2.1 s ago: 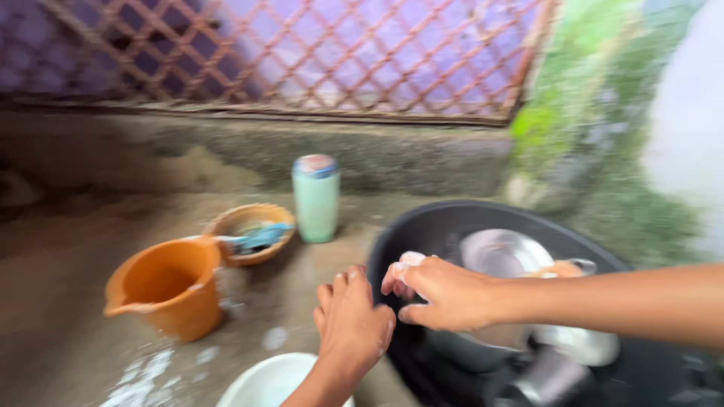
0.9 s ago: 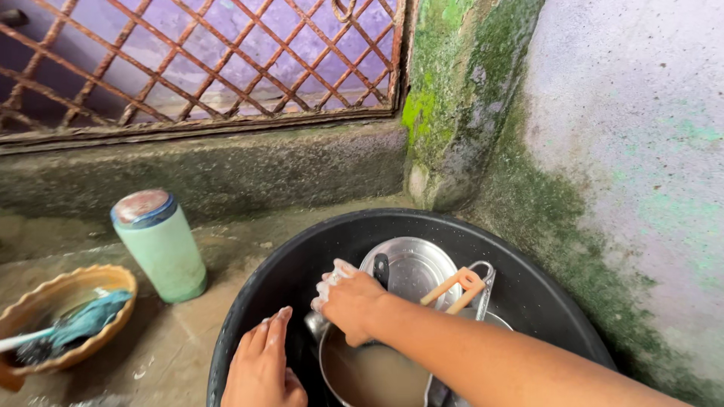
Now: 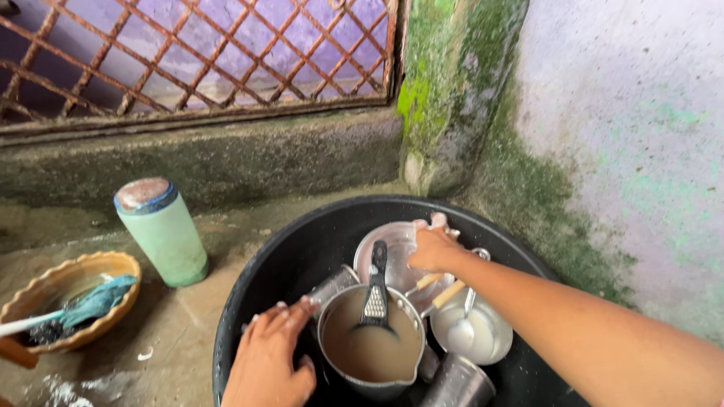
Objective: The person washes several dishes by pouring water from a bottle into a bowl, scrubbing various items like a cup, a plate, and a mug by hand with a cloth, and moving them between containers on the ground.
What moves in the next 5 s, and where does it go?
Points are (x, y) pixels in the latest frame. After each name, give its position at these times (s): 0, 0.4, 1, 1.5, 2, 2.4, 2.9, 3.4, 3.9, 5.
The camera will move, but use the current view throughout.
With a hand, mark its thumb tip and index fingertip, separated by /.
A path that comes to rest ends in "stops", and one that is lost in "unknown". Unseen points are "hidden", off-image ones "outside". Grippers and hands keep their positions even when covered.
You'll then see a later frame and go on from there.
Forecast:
round steel plate: (398, 259) (396, 251) (204, 243) outside outside outside outside outside outside outside
left hand: (303, 367)/(312, 297) (305, 357)/(307, 284) (147, 394)/(140, 367) unknown
right hand: (412, 264)/(419, 224) (417, 240)/(434, 220) (200, 219)/(185, 192) outside outside outside outside outside outside outside

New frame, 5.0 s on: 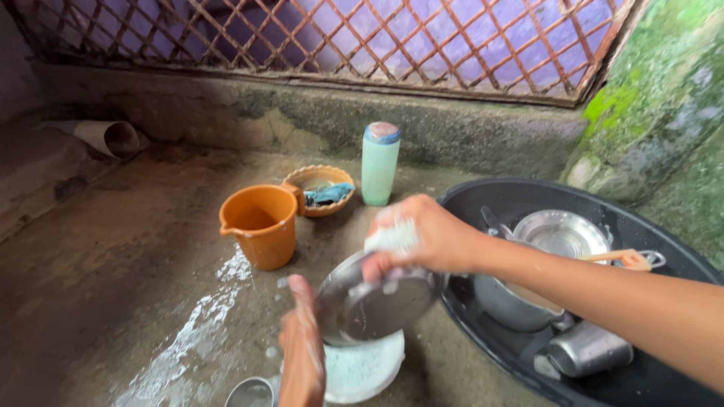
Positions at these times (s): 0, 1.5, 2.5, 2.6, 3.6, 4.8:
round steel plate: (379, 297) (316, 289) (319, 297) (320, 294) (320, 312) (255, 316)
soapy pale green scrubbing cloth: (391, 240) (317, 242) (290, 335) (293, 332) (322, 263) (313, 321)
left hand: (297, 288)/(338, 306) (252, 230)/(277, 256) (231, 275)/(263, 278) (233, 268)/(269, 271) (247, 263)/(292, 275) (245, 300)/(268, 294)
right hand: (374, 275)/(376, 259) (324, 205)/(320, 207) (302, 368)/(259, 339) (299, 361)/(264, 325) (330, 232)/(320, 228) (307, 324)/(295, 300)

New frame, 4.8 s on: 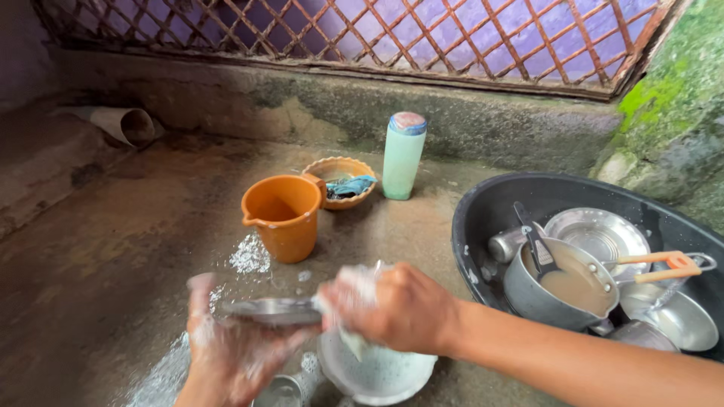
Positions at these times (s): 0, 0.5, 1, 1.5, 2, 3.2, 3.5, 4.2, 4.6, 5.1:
round steel plate: (283, 310) (370, 312) (365, 306) (348, 302) (361, 284) (319, 271) (322, 236) (317, 293) (318, 283) (349, 293)
soapy pale green scrubbing cloth: (352, 317) (349, 267) (323, 271) (343, 258) (340, 266) (363, 328) (386, 208) (353, 266) (304, 240) (297, 270)
left hand: (270, 293)/(292, 287) (338, 334)/(345, 282) (334, 330)/(330, 256) (311, 345)/(314, 257) (322, 322)/(329, 252) (338, 277)/(301, 209) (298, 233)/(294, 227) (244, 253)/(267, 252) (254, 220)/(274, 240) (267, 231)/(310, 250)
right hand: (341, 320)/(328, 295) (339, 271)/(353, 251) (344, 291)/(334, 261) (346, 258)/(344, 229) (334, 244)/(325, 223) (350, 297)/(348, 311) (380, 186)/(366, 196) (370, 243)/(366, 233) (328, 206)/(318, 193) (297, 277)/(284, 220)

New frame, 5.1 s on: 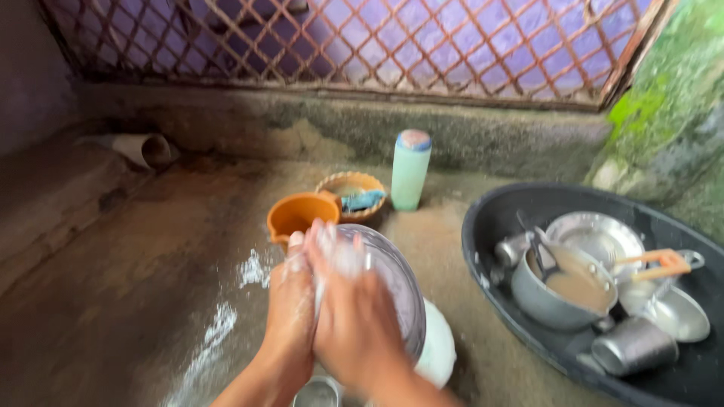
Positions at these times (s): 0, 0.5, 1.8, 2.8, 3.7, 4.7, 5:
round steel plate: (368, 300) (331, 307) (310, 263) (324, 276) (365, 283) (312, 282) (308, 280)
soapy pale green scrubbing cloth: (325, 280) (341, 345) (326, 316) (315, 309) (328, 287) (346, 275) (324, 324)
left hand: (293, 247)/(331, 262) (266, 265)/(299, 287) (234, 249)/(273, 272) (284, 246)/(291, 239) (319, 322)/(326, 235) (290, 301)/(275, 215) (253, 275)/(238, 227)
right hand: (324, 286)/(311, 237) (353, 334)/(370, 294) (358, 296)/(355, 297) (333, 328)/(304, 310) (350, 292)/(331, 266) (333, 277)/(354, 225) (318, 323)/(301, 301)

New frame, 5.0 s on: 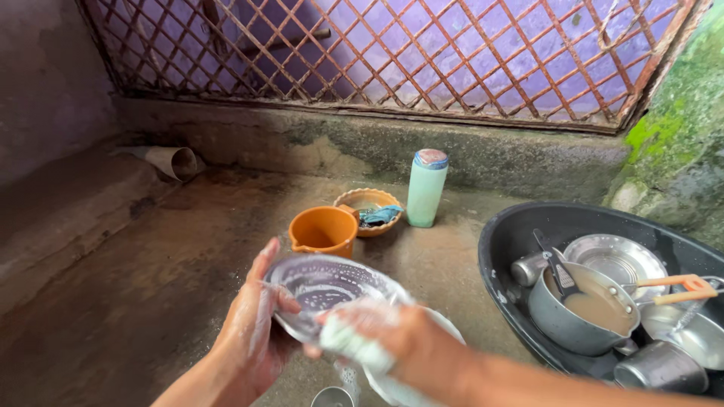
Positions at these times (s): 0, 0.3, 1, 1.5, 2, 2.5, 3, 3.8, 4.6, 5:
round steel plate: (336, 296) (377, 263) (361, 288) (371, 305) (327, 290) (291, 323) (332, 310) (359, 324) (357, 315) (304, 280)
soapy pale green scrubbing cloth: (353, 339) (422, 196) (362, 222) (317, 270) (364, 330) (326, 314) (336, 321) (333, 302) (369, 280) (328, 341)
left hand: (284, 290)/(269, 244) (313, 241)/(331, 247) (305, 236)/(333, 251) (295, 252)/(322, 249) (263, 278)/(285, 275) (270, 328)/(304, 319) (310, 344)/(314, 294) (323, 349)/(330, 293) (326, 339)/(330, 278) (279, 299)/(279, 293)
right hand: (347, 339)/(331, 316) (395, 190)/(386, 193) (365, 209)/(359, 201) (323, 277)/(308, 243) (381, 306)/(378, 319) (335, 332)/(324, 310) (338, 341)/(336, 331) (341, 308)/(329, 284) (373, 278)/(369, 236) (330, 357)/(311, 307)

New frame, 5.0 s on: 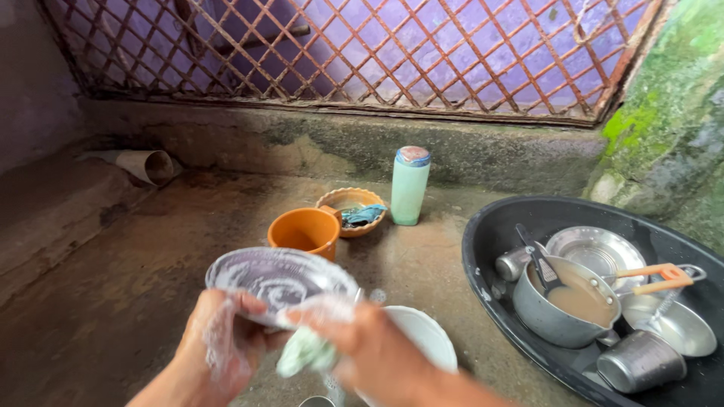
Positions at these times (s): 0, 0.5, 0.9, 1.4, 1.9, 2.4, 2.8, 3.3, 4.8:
round steel plate: (283, 286) (341, 322) (331, 344) (306, 311) (279, 285) (283, 323) (315, 340) (285, 330) (327, 321)
soapy pale green scrubbing cloth: (307, 349) (356, 260) (313, 274) (287, 305) (330, 313) (330, 378) (293, 365) (270, 366) (249, 316)
left hand: (256, 307)/(257, 300) (303, 259)/(310, 260) (282, 269)/(306, 282) (248, 258)/(273, 280) (199, 299)/(226, 288) (254, 327)/(286, 306) (281, 376)/(294, 304) (228, 361)/(231, 291) (246, 284)/(263, 284)
right hand: (309, 366)/(288, 315) (347, 274)/(359, 238) (332, 261)/(323, 246) (307, 321)/(305, 276) (351, 306)/(345, 303) (335, 359)/(316, 338) (312, 356)/(294, 329) (298, 386)/(272, 334) (274, 323)/(243, 269)

